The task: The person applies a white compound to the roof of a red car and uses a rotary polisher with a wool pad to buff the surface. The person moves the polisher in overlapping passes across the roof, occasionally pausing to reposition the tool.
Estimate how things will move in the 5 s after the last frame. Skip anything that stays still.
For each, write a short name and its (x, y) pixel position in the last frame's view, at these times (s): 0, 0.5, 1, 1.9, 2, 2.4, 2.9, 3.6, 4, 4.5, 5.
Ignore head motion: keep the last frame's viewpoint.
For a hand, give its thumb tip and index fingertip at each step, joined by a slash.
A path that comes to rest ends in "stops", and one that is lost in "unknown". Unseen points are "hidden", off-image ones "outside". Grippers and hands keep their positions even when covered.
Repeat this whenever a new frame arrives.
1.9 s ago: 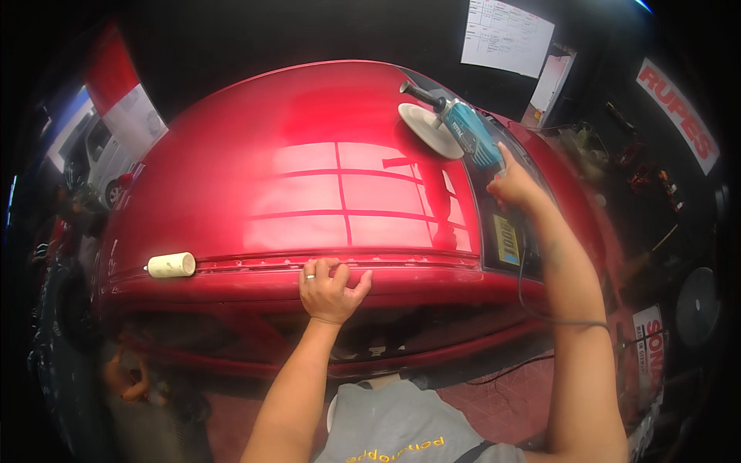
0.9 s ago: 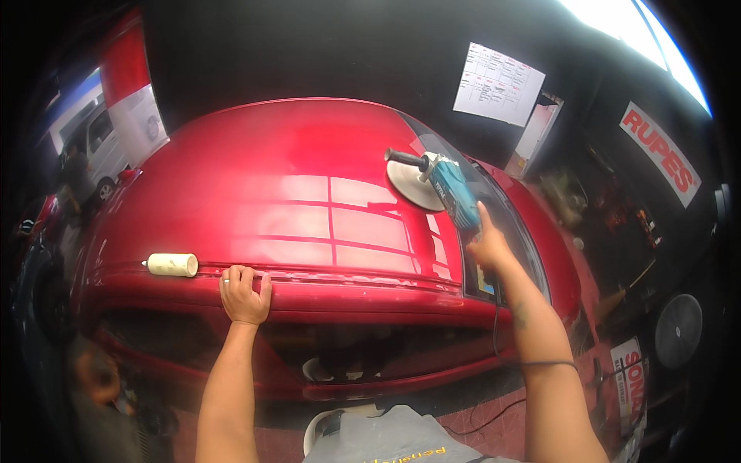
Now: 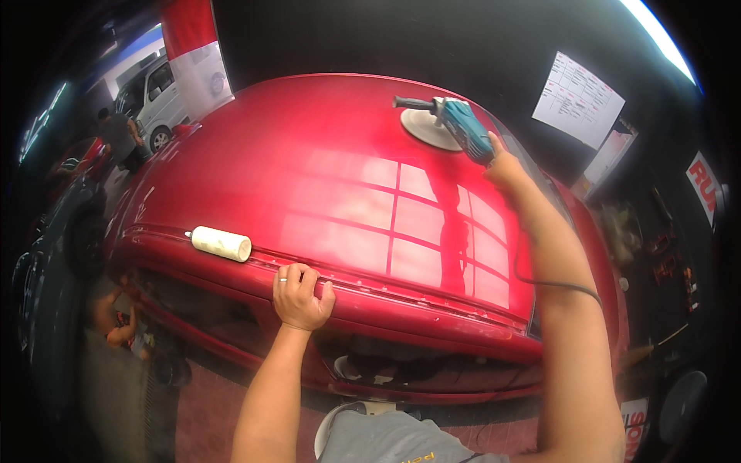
teal rotary polisher with wool pad: (454, 123) (486, 143) (517, 173) (476, 149) (492, 157) (521, 182) (505, 183) (464, 174) (520, 219) (431, 193) (539, 221)
right hand: (488, 172)/(491, 130) (514, 196)/(522, 154) (537, 236)/(552, 193) (512, 215)/(519, 166) (524, 225)/(533, 176) (545, 255)/(559, 208) (536, 262)/(548, 211) (520, 254)/(521, 200) (551, 308)/(568, 256) (498, 278)/(493, 224) (550, 304)/(573, 258)

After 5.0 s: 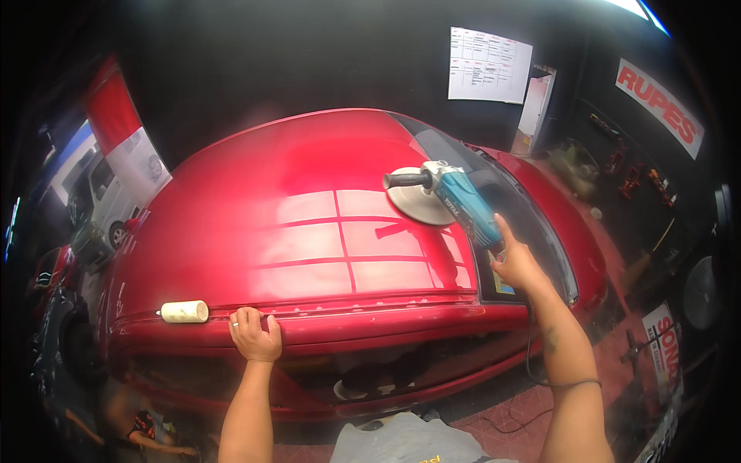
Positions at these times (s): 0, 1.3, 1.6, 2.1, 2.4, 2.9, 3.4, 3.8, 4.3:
teal rotary polisher with wool pad: (452, 194) (418, 166) (431, 156) (334, 160) (335, 147) (416, 144) (391, 140) (318, 143) (372, 139)
right hand: (495, 265)/(501, 214) (458, 225)/(460, 178) (458, 205)/(466, 164) (390, 203)/(372, 159) (380, 188)/(368, 147) (445, 185)/(447, 149) (428, 177)/(424, 140) (364, 176)/(351, 138) (411, 175)/(405, 138)

